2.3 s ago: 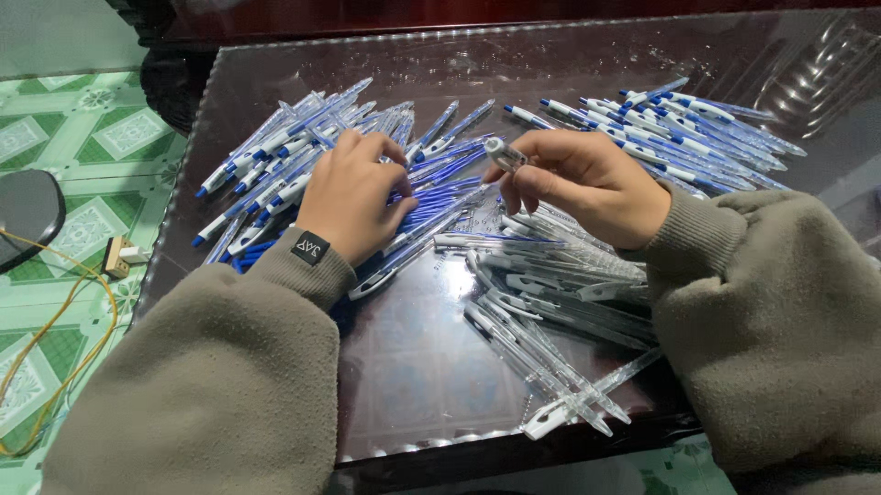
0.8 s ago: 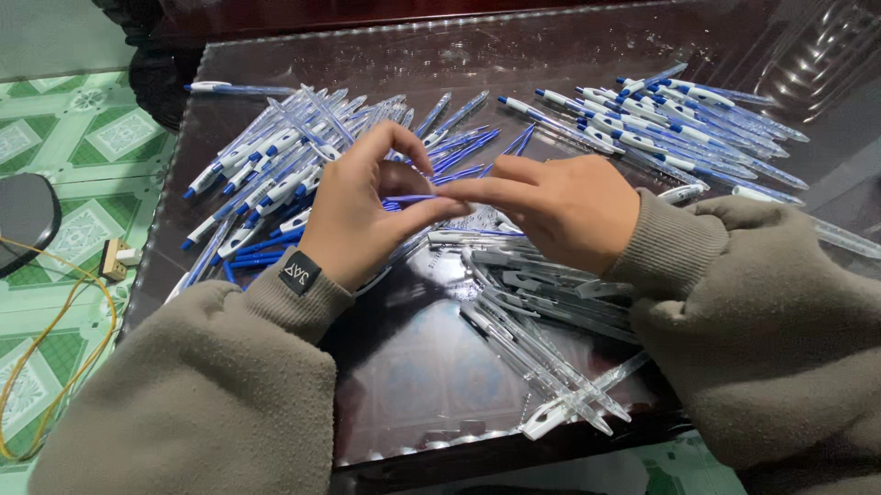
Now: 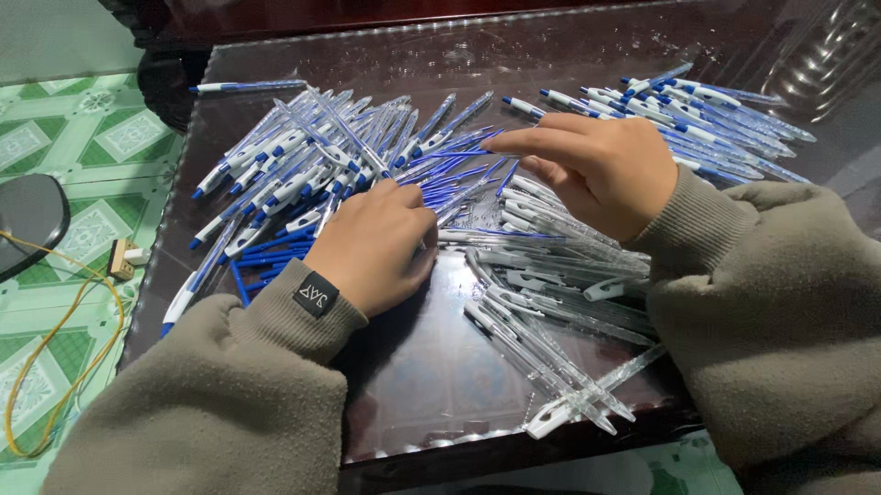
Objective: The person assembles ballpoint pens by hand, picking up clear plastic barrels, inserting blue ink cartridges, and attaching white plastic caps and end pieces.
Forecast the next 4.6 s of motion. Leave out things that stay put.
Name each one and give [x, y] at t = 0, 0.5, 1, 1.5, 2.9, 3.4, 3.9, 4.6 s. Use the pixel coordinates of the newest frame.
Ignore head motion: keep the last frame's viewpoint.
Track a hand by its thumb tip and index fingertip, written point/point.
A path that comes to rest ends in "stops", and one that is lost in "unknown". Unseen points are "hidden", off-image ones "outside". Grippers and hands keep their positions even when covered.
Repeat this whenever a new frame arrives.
clear pen barrel with white clip: [523, 159] [524, 175] [523, 174] [524, 179] [515, 191] [486, 203] [512, 215] [544, 152]
blue pen end piece: hidden hidden hidden [356, 251] [386, 182] [451, 207] [457, 223] hidden
left hand: [435, 252]/[419, 244] [407, 194]/[398, 197] [416, 213]/[413, 215] [353, 269]/[342, 253] [385, 213]/[371, 204] [456, 218]/[421, 226] [473, 230]/[429, 238] [441, 186]/[444, 217]
right hand: [527, 156]/[491, 144] [523, 177]/[488, 169] [523, 176]/[491, 165] [521, 181]/[490, 173] [517, 187]/[478, 183] [500, 204]/[468, 180] [499, 225]/[482, 187] [533, 171]/[522, 140]

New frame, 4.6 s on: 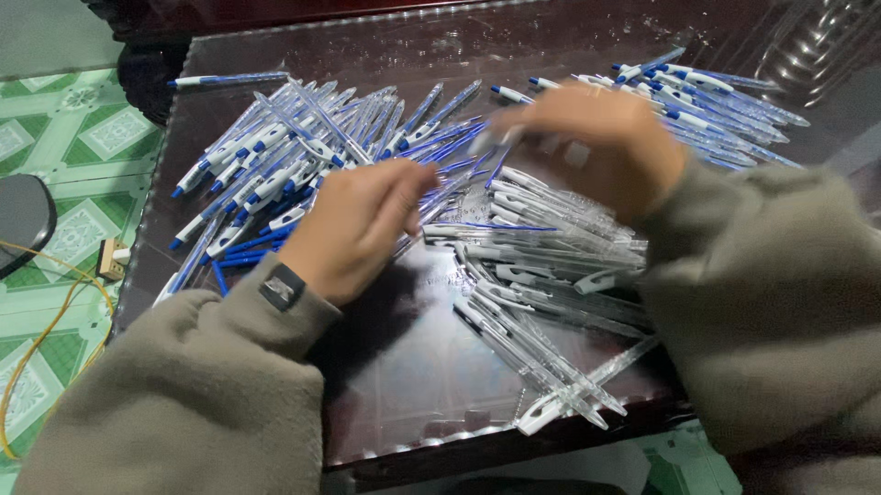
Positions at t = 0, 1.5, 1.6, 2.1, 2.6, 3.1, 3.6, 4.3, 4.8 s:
clear pen barrel with white clip: hidden [569, 150] [570, 139] [582, 119] [557, 132] [513, 176] [504, 147] [528, 132] [522, 137]
left hand: [424, 179]/[429, 211] [432, 202]/[429, 204] [429, 203]/[430, 203] [430, 195]/[430, 192] [428, 182]/[425, 174] [425, 175]/[423, 167] [410, 206]/[392, 195] [378, 153]/[365, 157] [381, 154]/[371, 155]
right hand: [519, 162]/[507, 130] [567, 164]/[593, 125] [567, 151]/[593, 115] [584, 120]/[615, 90] [563, 137]/[597, 114] [520, 192]/[503, 163] [518, 167]/[497, 143] [547, 134]/[529, 125] [539, 141]/[519, 133]

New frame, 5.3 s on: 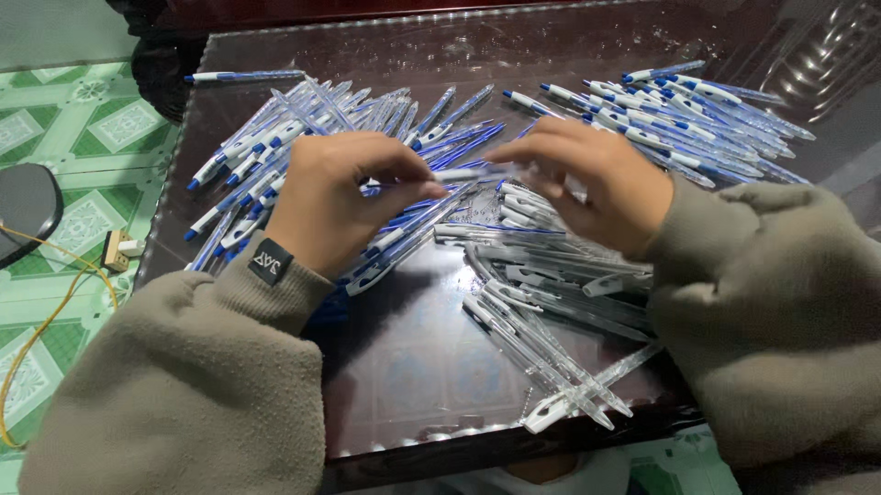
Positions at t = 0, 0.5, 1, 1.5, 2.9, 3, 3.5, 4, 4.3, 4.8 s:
clear pen barrel with white clip: [498, 173] [518, 164] [514, 197] [511, 201] [537, 174] [537, 168] [559, 159] [571, 157] [548, 164] [559, 163]
blue pen end piece: hidden hidden [357, 248] [455, 206] [466, 185] [465, 181] [485, 162] [500, 159] hidden hidden
left hand: [447, 190]/[430, 182] [371, 233]/[357, 218] [352, 255]/[351, 248] [446, 218]/[451, 198] [458, 200]/[452, 190] [464, 195]/[453, 185] [495, 170]/[502, 150] [505, 166]/[490, 178] [499, 160]/[493, 216] [506, 191]/[501, 210]
right hand: [521, 178]/[493, 163] [514, 177]/[490, 163] [505, 203]/[482, 185] [504, 200]/[480, 183] [540, 167]/[529, 165] [523, 175]/[523, 160] [526, 162]/[527, 146] [536, 160]/[542, 151] [534, 162]/[541, 165] [520, 182]/[536, 159]

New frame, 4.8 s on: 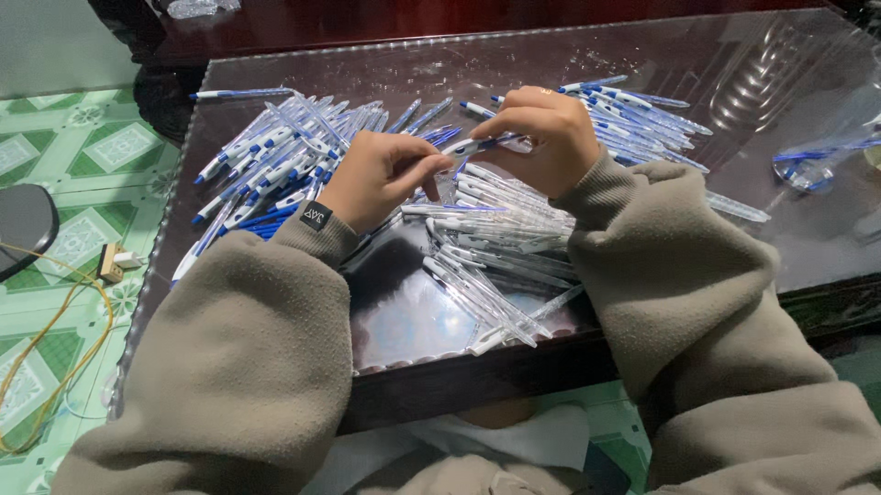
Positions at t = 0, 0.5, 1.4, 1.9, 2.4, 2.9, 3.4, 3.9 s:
clear pen barrel with white clip: [493, 140] [618, 99] hidden hidden hidden hidden hidden hidden
clear pen barrel with white clip: hidden [570, 191] [566, 199] [532, 105] [506, 106] [511, 90] [520, 79] [511, 92]
left hand: [451, 161]/[451, 179] [427, 167]/[416, 180] [437, 196]/[436, 187] [444, 194]/[432, 192] [444, 189]/[427, 193] [457, 155]/[450, 160] [452, 146]/[446, 147] [444, 136]/[436, 125]
right hand: [465, 157]/[475, 137] [586, 116]/[601, 96] [544, 200]/[543, 187] [516, 116]/[523, 101] [490, 115]/[498, 100] [508, 83]/[513, 71] [525, 67]/[531, 55] [510, 98]/[514, 85]

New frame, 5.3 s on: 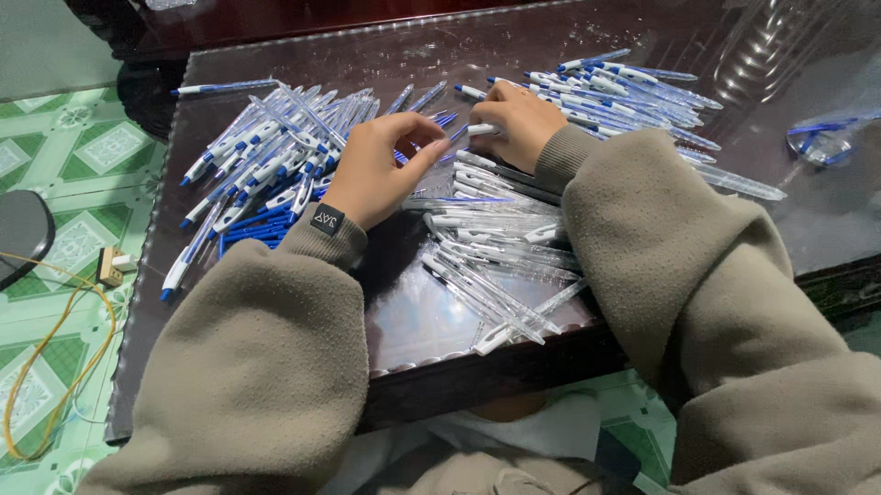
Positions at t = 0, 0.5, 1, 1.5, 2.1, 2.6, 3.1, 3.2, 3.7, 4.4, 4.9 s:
clear pen barrel with white clip: [498, 131] [497, 121] [519, 102] [512, 110] [508, 111] [472, 133] [481, 135] [479, 135] [471, 144] [467, 157] [469, 155]
thin blue ink cartridge: [452, 136] [436, 131] [442, 95] [442, 92] [451, 105] [422, 132] hidden hidden hidden hidden hidden
blue pen end piece: hidden hidden hidden hidden hidden hidden [317, 239] [319, 238] [376, 169] [405, 167] [411, 160]
left hand: [449, 143]/[447, 142] [453, 144]/[448, 119] [393, 76]/[401, 85] [392, 75]/[401, 82] [416, 96]/[422, 96] [446, 134]/[444, 113] [307, 247]/[302, 234] [308, 253]/[313, 237] [374, 176]/[371, 164] [399, 178]/[395, 169] [403, 171]/[398, 163]
right hand: [468, 146]/[473, 129] [467, 128]/[470, 121] [482, 105]/[489, 113] [473, 112]/[484, 122] [477, 116]/[484, 120] [458, 142]/[433, 126] [465, 141]/[445, 132] [464, 142]/[444, 136] [454, 145]/[432, 141] [450, 155]/[425, 153] [460, 147]/[430, 150]

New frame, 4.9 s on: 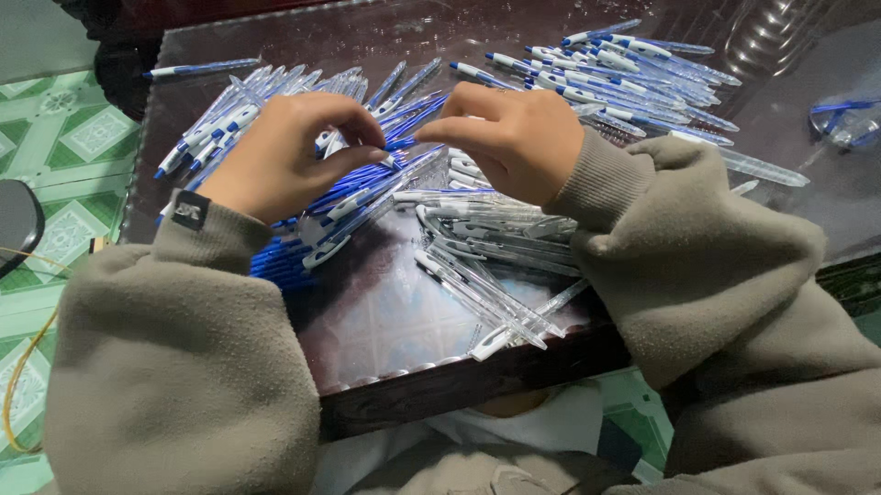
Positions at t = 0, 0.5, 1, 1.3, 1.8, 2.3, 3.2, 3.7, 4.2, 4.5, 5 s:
clear pen barrel with white clip: [461, 139] [458, 140] [482, 127] [474, 138] [486, 135] [480, 141] [478, 135] [488, 116] [565, 79] [566, 131] [566, 131]
blue pen end piece: [398, 144] [415, 139] [421, 128] [423, 138] hidden hidden hidden [443, 121] [479, 118] [501, 116] [501, 116]
left hand: [389, 157]/[384, 148] [422, 147]/[418, 141] [408, 140]/[411, 134] [419, 142]/[417, 138] [430, 138]/[421, 155] [427, 113]/[407, 176] [441, 123]/[419, 166] [432, 126]/[432, 158] [429, 144]/[412, 153] [404, 152]/[407, 156] [418, 162]/[404, 155]
right hand: [451, 130]/[418, 133] [455, 124]/[425, 125] [449, 133]/[443, 118] [444, 144]/[436, 126] [447, 145]/[441, 126] [467, 139]/[441, 140] [445, 143]/[437, 122] [451, 130]/[445, 113] [533, 90]/[530, 66] [540, 152]/[533, 134] [744, 226]/[704, 189]

